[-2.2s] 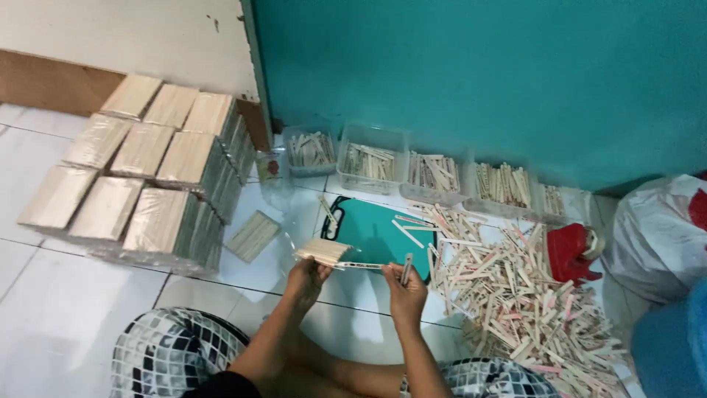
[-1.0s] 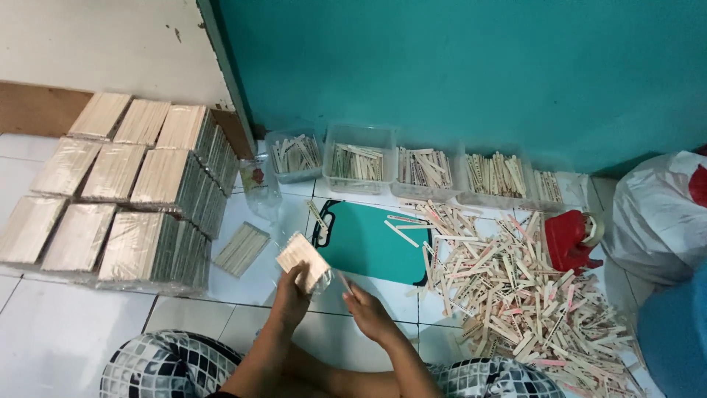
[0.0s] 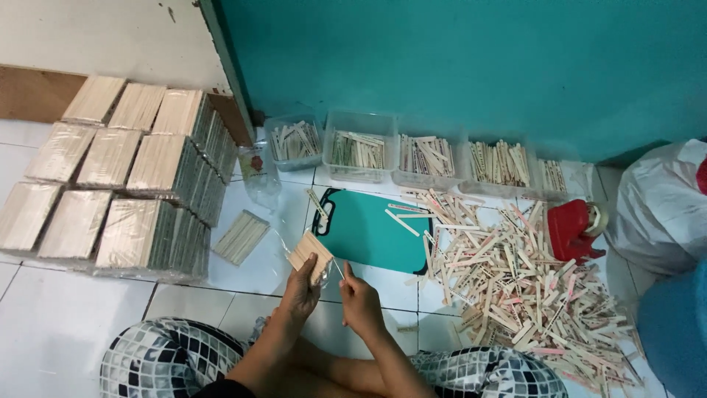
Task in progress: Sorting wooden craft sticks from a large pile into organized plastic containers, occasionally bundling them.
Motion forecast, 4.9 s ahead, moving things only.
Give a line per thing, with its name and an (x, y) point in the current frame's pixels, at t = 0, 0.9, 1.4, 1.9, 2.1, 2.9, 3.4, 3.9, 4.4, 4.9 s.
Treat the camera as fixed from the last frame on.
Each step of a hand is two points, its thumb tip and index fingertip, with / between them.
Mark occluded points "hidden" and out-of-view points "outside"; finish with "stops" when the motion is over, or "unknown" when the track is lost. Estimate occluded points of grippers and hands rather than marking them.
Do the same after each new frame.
plastic packet of craft sticks: (310, 256) (316, 263) (312, 259) (312, 258) (312, 258) (344, 264) (358, 272) (360, 275) (361, 281) (352, 272)
wooden craft stick: (339, 271) (343, 273) (341, 274) (340, 273) (339, 272) (368, 272) (382, 278) (374, 282) hidden hidden
left hand: (311, 257)/(316, 255) (317, 262)/(317, 258) (319, 264)/(318, 256) (327, 270)/(314, 253) (326, 268)/(317, 252) (345, 280)/(302, 247) (350, 275)/(352, 273) (354, 283)/(357, 276) (364, 290)/(365, 289) (351, 277)/(351, 264)
right hand: (341, 284)/(342, 264) (346, 285)/(342, 265) (348, 286)/(342, 271) (344, 287)/(340, 267) (345, 286)/(340, 266) (368, 277)/(356, 265) (378, 287)/(375, 273) (379, 268)/(372, 264) (369, 267)/(364, 251) (357, 282)/(357, 269)

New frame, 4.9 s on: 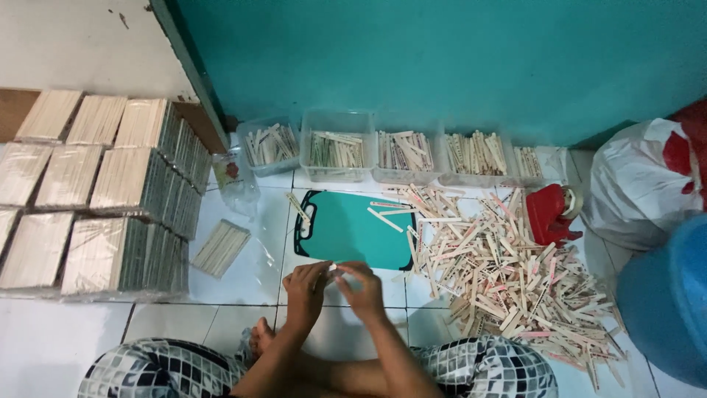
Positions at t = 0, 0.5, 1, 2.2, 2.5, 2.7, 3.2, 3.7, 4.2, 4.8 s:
plastic packet of craft sticks: (333, 272) (330, 280) (332, 289) (348, 262) (318, 252) (311, 258) (312, 257) (313, 257) (308, 257) (297, 251)
pale wooden craft stick: (384, 219) (384, 219) (384, 219) (384, 219) (384, 219) (385, 218) (394, 221) (376, 227) (374, 240) (323, 273)
left hand: (331, 277)/(331, 264) (328, 273)/(330, 265) (327, 268)/(327, 262) (288, 259)/(307, 258) (311, 261)/(314, 263) (304, 269)/(311, 258) (309, 258)/(311, 252) (310, 259)/(310, 254) (304, 261)/(305, 255) (300, 254)/(301, 249)
right hand: (338, 281)/(337, 269) (332, 277)/(328, 268) (349, 281)/(352, 273) (378, 253)/(385, 264) (345, 261)/(345, 257) (390, 230)/(392, 218) (405, 226)/(399, 218) (376, 232)/(376, 232) (378, 231)/(366, 249) (328, 283)/(326, 271)

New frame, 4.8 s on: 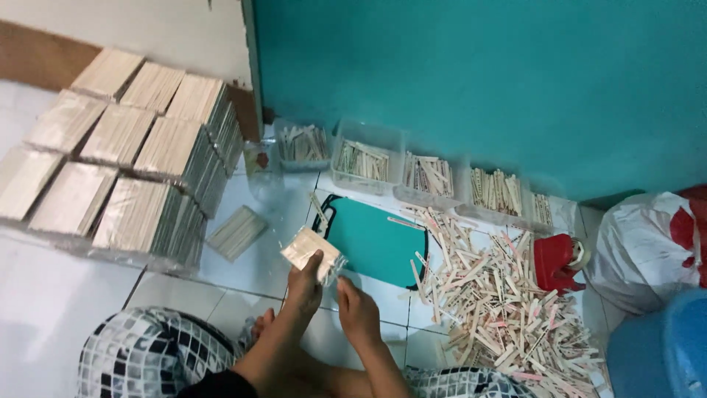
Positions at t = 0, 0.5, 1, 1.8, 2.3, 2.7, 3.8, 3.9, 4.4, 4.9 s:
plastic packet of craft sticks: (313, 253) (312, 250) (315, 251) (313, 254) (319, 252) (315, 255) (348, 270) (351, 274) (325, 267) (325, 266)
left hand: (316, 257)/(315, 252) (324, 256)/(317, 255) (327, 258)/(315, 254) (330, 264)/(315, 257) (334, 269)/(320, 256) (331, 272)/(317, 261) (361, 296)/(352, 277) (360, 300)/(356, 286) (327, 269)/(327, 264) (329, 269)/(327, 267)
right hand: (339, 292)/(339, 279) (345, 286)/(342, 284) (346, 289)/(348, 282) (339, 287)/(344, 289) (339, 290)/(346, 290) (337, 290)/(339, 293) (380, 281)/(370, 264) (389, 279)/(375, 267) (330, 302)/(339, 270) (329, 290)/(337, 270)

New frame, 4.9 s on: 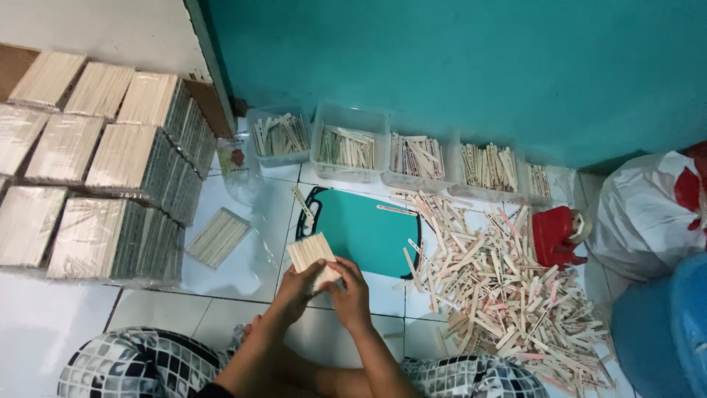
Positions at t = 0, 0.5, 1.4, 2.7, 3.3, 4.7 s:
plastic packet of craft sticks: (314, 261) (316, 269) (314, 264) (296, 269) (296, 267) (284, 260)
pinkish wooden craft stick: hidden hidden hidden (446, 245) (455, 242) (313, 290)
left hand: (318, 264)/(317, 261) (317, 271)/(318, 268) (316, 264)/(317, 267) (298, 268)/(302, 265) (300, 268)/(300, 265) (297, 261)/(290, 261)
right hand: (320, 286)/(327, 264) (312, 301)/(325, 262) (414, 271)/(411, 267) (450, 253)/(444, 237) (464, 250)/(449, 231) (317, 302)/(317, 294)

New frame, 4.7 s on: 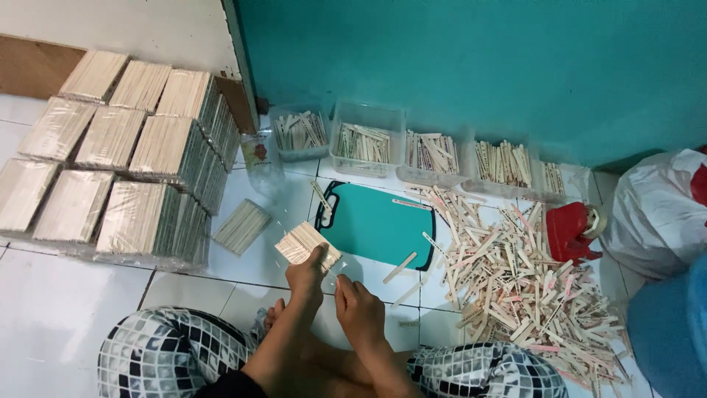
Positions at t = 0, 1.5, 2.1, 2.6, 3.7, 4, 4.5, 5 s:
plastic packet of craft sticks: (308, 248) (320, 246) (328, 255) (317, 257) (353, 279) (336, 264) stops
pinkish wooden craft stick: (337, 274) (342, 274) (343, 279) (346, 287) hidden hidden hidden hidden
left hand: (321, 248)/(313, 250) (332, 251)/(330, 252) (330, 257)/(333, 265) (314, 251)/(316, 248) (358, 286)/(351, 264) (336, 255)/(329, 253) (319, 252)/(326, 254) (328, 253)/(330, 261)
right hand: (340, 286)/(341, 278) (345, 286)/(345, 277) (346, 289)/(347, 283) (355, 289)/(355, 289) (397, 277)/(376, 274) (363, 264)/(363, 254) (322, 303)/(341, 258) (327, 299)/(341, 264)

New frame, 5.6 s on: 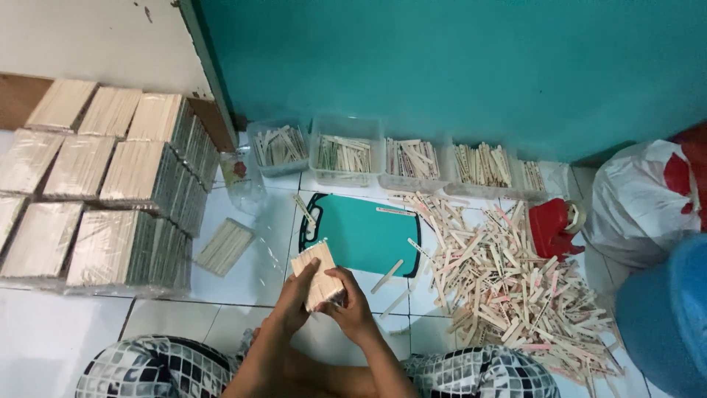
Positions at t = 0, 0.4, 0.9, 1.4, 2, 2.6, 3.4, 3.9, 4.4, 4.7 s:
plastic packet of craft sticks: (317, 274) (315, 275) (316, 279) (335, 295) (351, 307) (342, 317) (342, 280) (338, 296) stops
left hand: (312, 264)/(322, 270) (302, 261)/(310, 263) (310, 262)/(311, 265) (331, 294)/(325, 274) (363, 306)/(327, 278) (340, 318)/(336, 301) (331, 286)/(327, 267) (334, 287)/(335, 282) (333, 289)/(335, 287) (325, 286)/(328, 289)
right hand: (313, 309)/(325, 275) (315, 306)/(337, 267) (318, 310)/(320, 293) (343, 300)/(341, 269) (403, 274)/(371, 270) (385, 287)/(374, 284) (350, 282)/(350, 272) (345, 285)/(345, 283) (346, 288)/(345, 288) (341, 294)/(343, 289)

